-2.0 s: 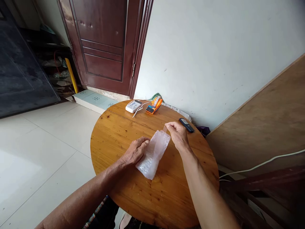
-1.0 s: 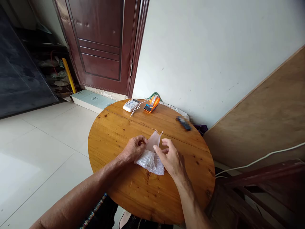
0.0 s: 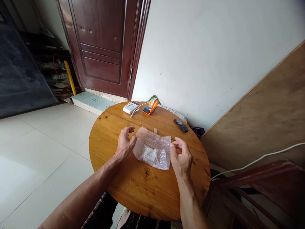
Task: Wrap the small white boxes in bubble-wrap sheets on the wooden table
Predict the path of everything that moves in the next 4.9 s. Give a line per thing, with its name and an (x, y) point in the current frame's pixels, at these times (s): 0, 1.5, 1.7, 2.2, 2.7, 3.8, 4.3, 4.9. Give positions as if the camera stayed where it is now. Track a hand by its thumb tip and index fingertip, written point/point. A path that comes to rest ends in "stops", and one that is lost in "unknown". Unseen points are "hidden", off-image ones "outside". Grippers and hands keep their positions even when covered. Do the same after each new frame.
pinkish bubble-wrap sheet: (152, 149) (151, 153) (148, 152) (150, 154) (151, 155) (147, 155) stops
small white box: (150, 154) (189, 158) stops
left hand: (134, 136)/(135, 130) (151, 171)/(151, 147) (151, 172)/(150, 147) (148, 153)/(143, 146) (146, 161)/(144, 142) (166, 187)/(164, 158) (165, 187)/(165, 158) (165, 188)/(163, 160)
right hand: (170, 144)/(171, 138) (185, 156)/(188, 151) (157, 153)/(154, 148) (160, 158)/(155, 148) (160, 162)/(161, 148) (167, 158)/(162, 147) (164, 144)/(164, 141) (184, 157)/(187, 151)

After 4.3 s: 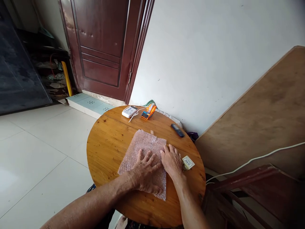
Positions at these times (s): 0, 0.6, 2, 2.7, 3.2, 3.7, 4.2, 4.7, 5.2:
pinkish bubble-wrap sheet: (145, 160) (145, 160) (147, 163) (146, 162) (147, 152) (146, 150) (148, 148) stops
small white box: (188, 163) (186, 165) (148, 154) (148, 154) (148, 154) (148, 154) (150, 153) (148, 156) (149, 156)
left hand: (163, 193)/(163, 163) (163, 194)/(161, 165) (141, 171)/(142, 150) (140, 171)/(141, 151) (144, 161)/(143, 149) (139, 155)/(138, 157) (142, 155)/(140, 151) (144, 151)/(143, 150) (151, 155)/(148, 151)
right hand: (162, 149)/(162, 146) (181, 162)/(183, 156) (149, 160)/(148, 147) (153, 186)/(150, 169) (156, 172)/(151, 175) (154, 170)/(154, 163) (157, 150)/(153, 153) stops

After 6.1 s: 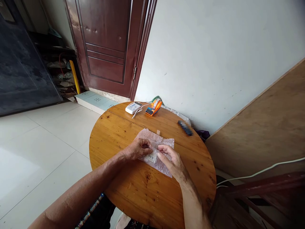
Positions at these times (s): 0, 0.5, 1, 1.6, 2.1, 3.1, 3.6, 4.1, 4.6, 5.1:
pinkish bubble-wrap sheet: (154, 150) (154, 150) (153, 147) (152, 146) (154, 145) (161, 154) (161, 153) (156, 148) (154, 148) (154, 150)
left hand: (154, 152)/(150, 151) (153, 151)/(151, 151) (141, 147)/(142, 144) (135, 147)/(131, 142) (140, 148)/(138, 149) (151, 157)/(154, 157) (152, 158)/(155, 157) (154, 159)/(155, 158) (147, 152)/(149, 148) (150, 157)/(148, 153)
right hand: (160, 153)/(158, 148) (160, 152)/(157, 151) (151, 157)/(149, 152) (149, 158)/(146, 151) (149, 157)/(146, 152) (167, 151)/(166, 149) (166, 160)/(173, 151) (156, 150)/(160, 142) (156, 160)/(155, 146) (159, 158)/(161, 147)

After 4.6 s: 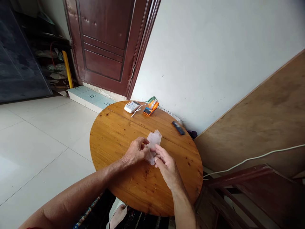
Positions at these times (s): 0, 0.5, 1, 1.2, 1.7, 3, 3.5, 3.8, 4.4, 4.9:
pinkish bubble-wrap sheet: (153, 146) (153, 147) (153, 147) (153, 147) (152, 147) (152, 145) (152, 150) (152, 153) (149, 157) (151, 156)
left hand: (146, 149)/(148, 145) (149, 154)/(147, 150) (149, 153)/(152, 143) (148, 153)/(151, 144) (149, 154)/(153, 146) (149, 153)/(151, 149) (148, 152)/(146, 138) (149, 153)/(149, 145) (144, 162)/(154, 149) (153, 152)/(147, 155)
right hand: (155, 156)/(154, 144) (158, 155)/(160, 144) (160, 148)/(157, 143) (161, 144)/(162, 141) (153, 140)/(154, 139) (153, 131)/(153, 130) (156, 145)/(155, 145) (153, 155)/(149, 152) (150, 164)/(147, 156) (153, 149)/(153, 151)

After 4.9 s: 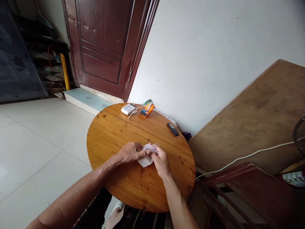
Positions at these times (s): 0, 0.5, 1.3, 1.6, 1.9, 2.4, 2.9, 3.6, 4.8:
pinkish bubble-wrap sheet: (147, 156) (147, 155) (146, 152) (146, 152) stops
left hand: (148, 152)/(143, 155) (144, 154)/(147, 144) (143, 152)/(141, 147) (142, 151)/(140, 147) (145, 151)/(142, 139) (147, 150)/(144, 136) (148, 150)/(145, 137) (145, 146)/(143, 140) (145, 144)/(144, 143)
right hand: (149, 149)/(148, 151) (148, 143)/(145, 144) (149, 141)/(147, 145) (150, 141)/(149, 146) (151, 141)/(148, 144) (149, 141)/(147, 141) (151, 139)/(148, 141) (150, 140)/(149, 143) (150, 141)/(149, 143)

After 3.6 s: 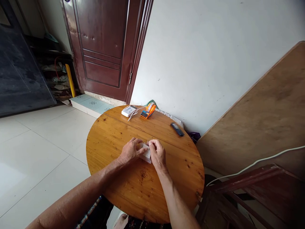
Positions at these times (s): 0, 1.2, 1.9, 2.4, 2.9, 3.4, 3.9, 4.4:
right hand: (150, 142)/(149, 145) (150, 143)/(149, 145) (149, 146)/(148, 148) (150, 148)/(147, 151) (150, 149)/(148, 151) (151, 150)/(146, 150) (153, 149)/(149, 150) (151, 151)/(148, 147)

